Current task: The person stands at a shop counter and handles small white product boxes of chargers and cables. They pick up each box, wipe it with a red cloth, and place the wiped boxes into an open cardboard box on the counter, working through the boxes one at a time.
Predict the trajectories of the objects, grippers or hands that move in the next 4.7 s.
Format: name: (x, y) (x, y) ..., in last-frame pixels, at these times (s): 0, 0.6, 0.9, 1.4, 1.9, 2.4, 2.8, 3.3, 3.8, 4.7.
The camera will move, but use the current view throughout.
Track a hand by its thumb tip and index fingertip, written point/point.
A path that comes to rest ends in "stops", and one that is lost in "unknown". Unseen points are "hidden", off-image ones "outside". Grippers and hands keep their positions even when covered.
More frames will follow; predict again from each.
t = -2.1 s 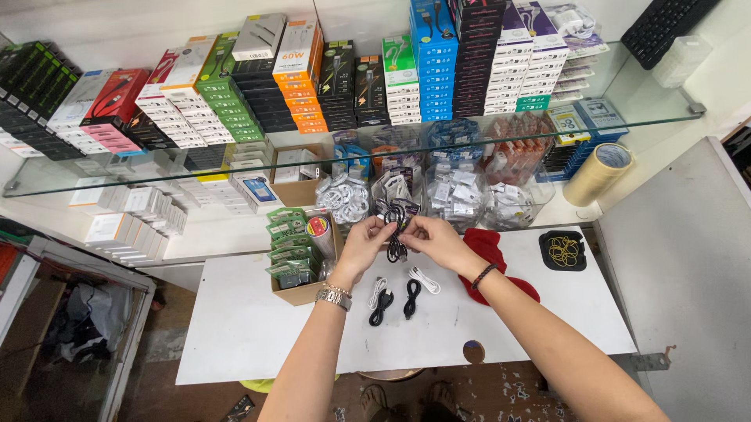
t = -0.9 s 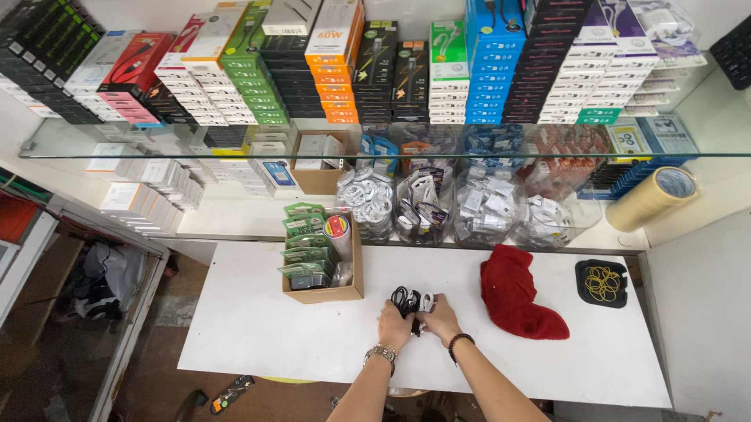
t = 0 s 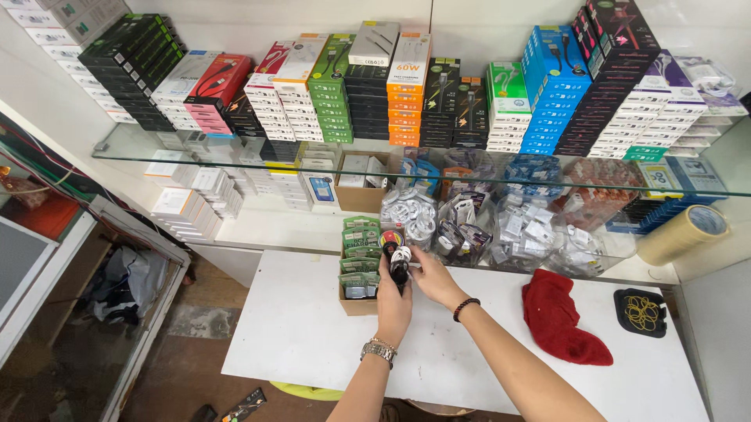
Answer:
bunch of coiled black and white cables: (398, 263) (395, 271) (396, 276) (394, 279) (400, 273) (500, 272) (706, 251) outside outside hidden
cardboard box of green charger packs: (370, 272) (370, 272) (370, 272) (375, 271) (381, 274) (476, 269) (665, 244) outside outside outside
left hand: (408, 282)/(381, 256) (399, 293)/(378, 260) (390, 290)/(389, 277) (344, 270)/(342, 260) (348, 265)/(350, 260) (444, 253)/(441, 242) (616, 220)/(616, 213) outside outside outside/(747, 154)
right hand: (412, 268)/(406, 246) (407, 279)/(394, 253) (404, 273)/(398, 260) (407, 269)/(398, 264) (410, 288)/(409, 263) (512, 287)/(511, 264) (728, 265)/(735, 247) outside outside outside

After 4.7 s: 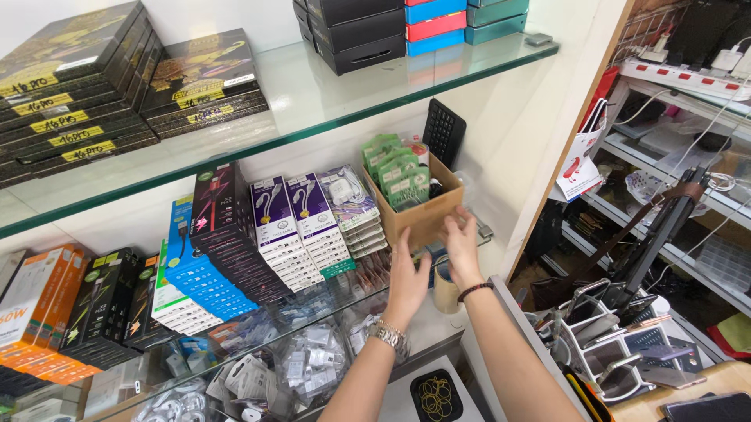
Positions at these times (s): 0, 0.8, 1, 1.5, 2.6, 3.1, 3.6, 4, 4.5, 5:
cardboard box of green charger packs: (412, 195) (405, 173) stops
open cardboard box for white product boxes: (118, 390) (118, 390) (118, 390) (118, 390) (118, 390) (118, 390) (118, 390) (133, 386) (134, 416) outside
white adapter cable with blue tip: hidden hidden hidden hidden hidden hidden hidden hidden (193, 408) outside
small white product box: hidden hidden hidden hidden hidden hidden hidden hidden (171, 391) (173, 416)
small white product box: hidden hidden hidden hidden hidden hidden hidden hidden (126, 398) (125, 416)
left hand: (428, 256)/(408, 229) (356, 282)/(361, 273) (322, 302)/(329, 295) (230, 376)/(241, 365) outside outside outside outside outside (98, 404)/(118, 404)
right hand: (448, 221)/(455, 211) (391, 243)/(387, 262) (356, 266)/(358, 291) (253, 344)/(254, 368) outside outside outside (150, 411)/(164, 391) outside outside

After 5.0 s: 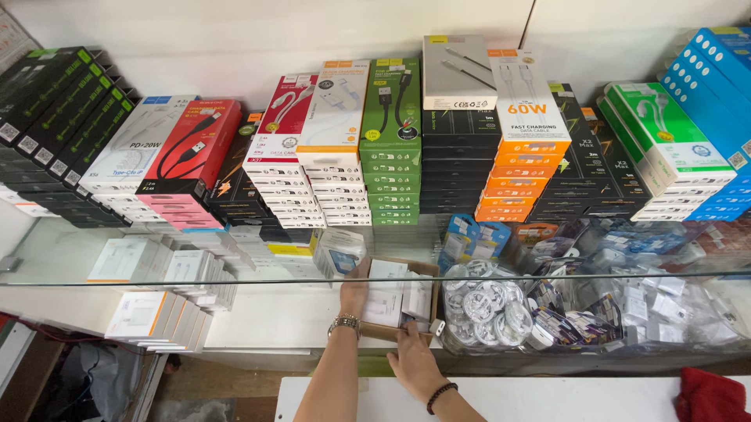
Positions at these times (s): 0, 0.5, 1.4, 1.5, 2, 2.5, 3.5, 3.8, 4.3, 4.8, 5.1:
open cardboard box for white product boxes: (399, 300) (401, 295) (393, 306) (400, 325) outside outside outside outside outside outside outside
white adapter cable with blue tip: (435, 327) (437, 313) (446, 321) (458, 334) outside outside outside outside outside stops
small white product box: (418, 295) (417, 286) (415, 291) (425, 304) (482, 421) (486, 419) outside stops
small white product box: (388, 277) (385, 272) (372, 280) (380, 298) outside outside outside outside outside outside (446, 420)
small white product box: (383, 305) (385, 302) (376, 329) (386, 353) outside hidden hidden outside stops
left hand: (366, 254)/(366, 261) (370, 281)/(358, 276) (349, 312)/(340, 296) (356, 323)/(343, 304) (404, 413)/(381, 391) (475, 395)/(446, 381) (542, 383)/(545, 374) (547, 374)/(536, 351) (480, 394)/(472, 390) (415, 364)/(408, 346) (399, 367)/(398, 354)
right hand: (391, 352)/(400, 334) (397, 342)/(403, 330) (394, 373)/(401, 352) (406, 389)/(411, 368) outside outside (591, 398)/(561, 396) (601, 401)/(580, 390) (541, 375)/(538, 377) (471, 405)/(474, 392) (442, 380)/(451, 372)

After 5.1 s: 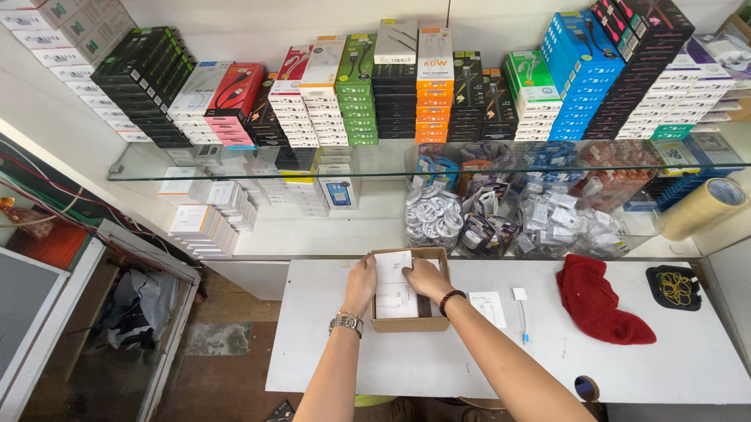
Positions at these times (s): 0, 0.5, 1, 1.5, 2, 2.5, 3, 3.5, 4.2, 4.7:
small white product box: (393, 266) (394, 267) (485, 251) (499, 307) (499, 307) (499, 307) hidden hidden hidden hidden
small white product box: (395, 300) (395, 300) (395, 300) (395, 300) (395, 298) (394, 297) (495, 302) (503, 305) stops
small white product box: hidden hidden hidden (397, 270) (397, 270) (397, 270) (397, 270) (396, 274) (395, 271) (483, 236)
left hand: (370, 250)/(372, 250) (371, 251)/(375, 257) (425, 241)/(426, 236) (369, 241)/(372, 239) (366, 244)/(366, 245) (365, 242)/(366, 245) (387, 240)/(385, 237) (370, 259)/(367, 246) (371, 265)/(369, 249) (397, 263)/(394, 251)
right hand: (402, 267)/(411, 266) (394, 263)/(403, 261) (489, 244)/(496, 234) (448, 252)/(448, 255) (392, 289)/(407, 290) (391, 285)/(397, 281) (495, 291)/(493, 276) (404, 264)/(405, 272) (394, 274)/(412, 258) (485, 235)/(496, 217)

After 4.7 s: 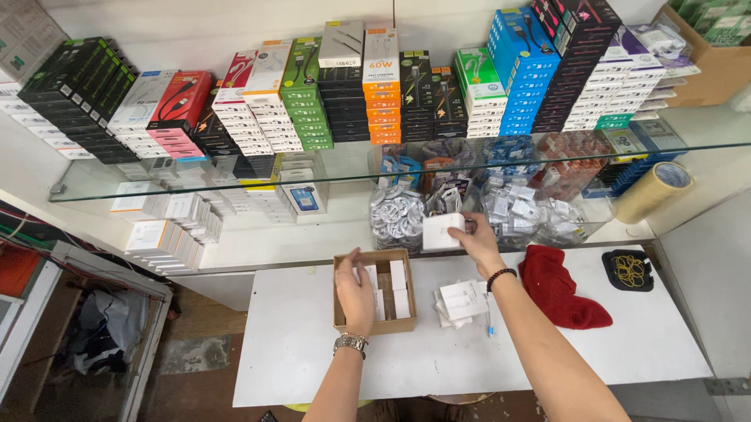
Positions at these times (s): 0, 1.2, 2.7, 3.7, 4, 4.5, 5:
small white product box: (442, 232) (436, 272) stops
small white product box: (378, 305) hidden (366, 310) (455, 261) (462, 296) stops
left hand: (361, 264)/(357, 253) (398, 273)/(393, 267) (371, 285)/(375, 273) (381, 314)/(361, 284) (380, 305)/(361, 286) (348, 277)/(343, 244) (352, 279)/(351, 249)
right hand: (446, 230)/(458, 212) (404, 270)/(404, 264) (368, 303)/(378, 289) (462, 255)/(454, 250) (467, 277)/(461, 266) (363, 272)/(370, 281) (363, 274)/(385, 275)

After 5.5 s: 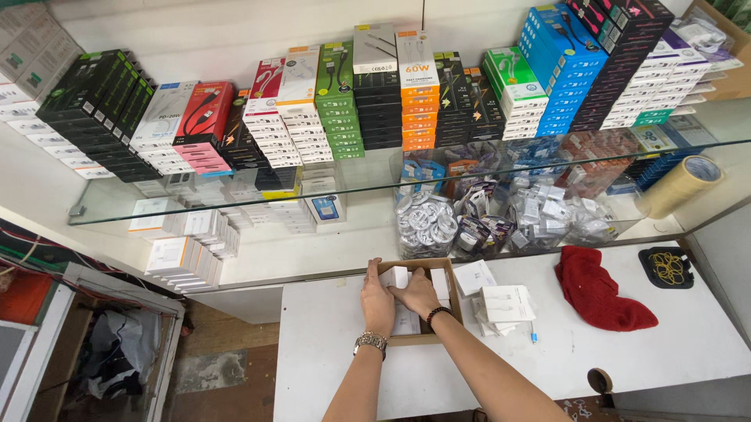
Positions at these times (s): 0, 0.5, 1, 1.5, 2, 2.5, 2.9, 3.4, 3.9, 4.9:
open cardboard box for white product boxes: (415, 301) (417, 299) (417, 299) (417, 299) (417, 299) (414, 299) (416, 308) (417, 312) stops
stack of small white product boxes: (395, 279) (427, 267) (441, 265) (487, 248) (478, 273) (478, 273) (478, 273) (478, 273) (478, 273) hidden
small white product box: hidden hidden hidden (391, 314) (397, 317) (403, 317) (416, 323) (414, 321) (473, 255) hidden
small white product box: hidden hidden hidden hidden hidden hidden hidden hidden (410, 331) (435, 277)
left hand: (379, 287)/(376, 258) (396, 262)/(393, 245) (401, 257)/(419, 263) (450, 248)/(447, 247) (399, 304)/(393, 293) (407, 342)/(406, 311) (414, 347)/(421, 321) (421, 329)/(422, 304) (422, 315)/(411, 297) (440, 272)/(425, 251)
right hand: (385, 289)/(415, 274) (437, 261)/(441, 241) (448, 253)/(445, 243) (481, 240)/(477, 234) (451, 242)/(461, 220) (415, 288)/(413, 279) (421, 286)/(419, 278) (424, 286)/(421, 276) (476, 256)/(489, 233) (460, 273)/(446, 251)

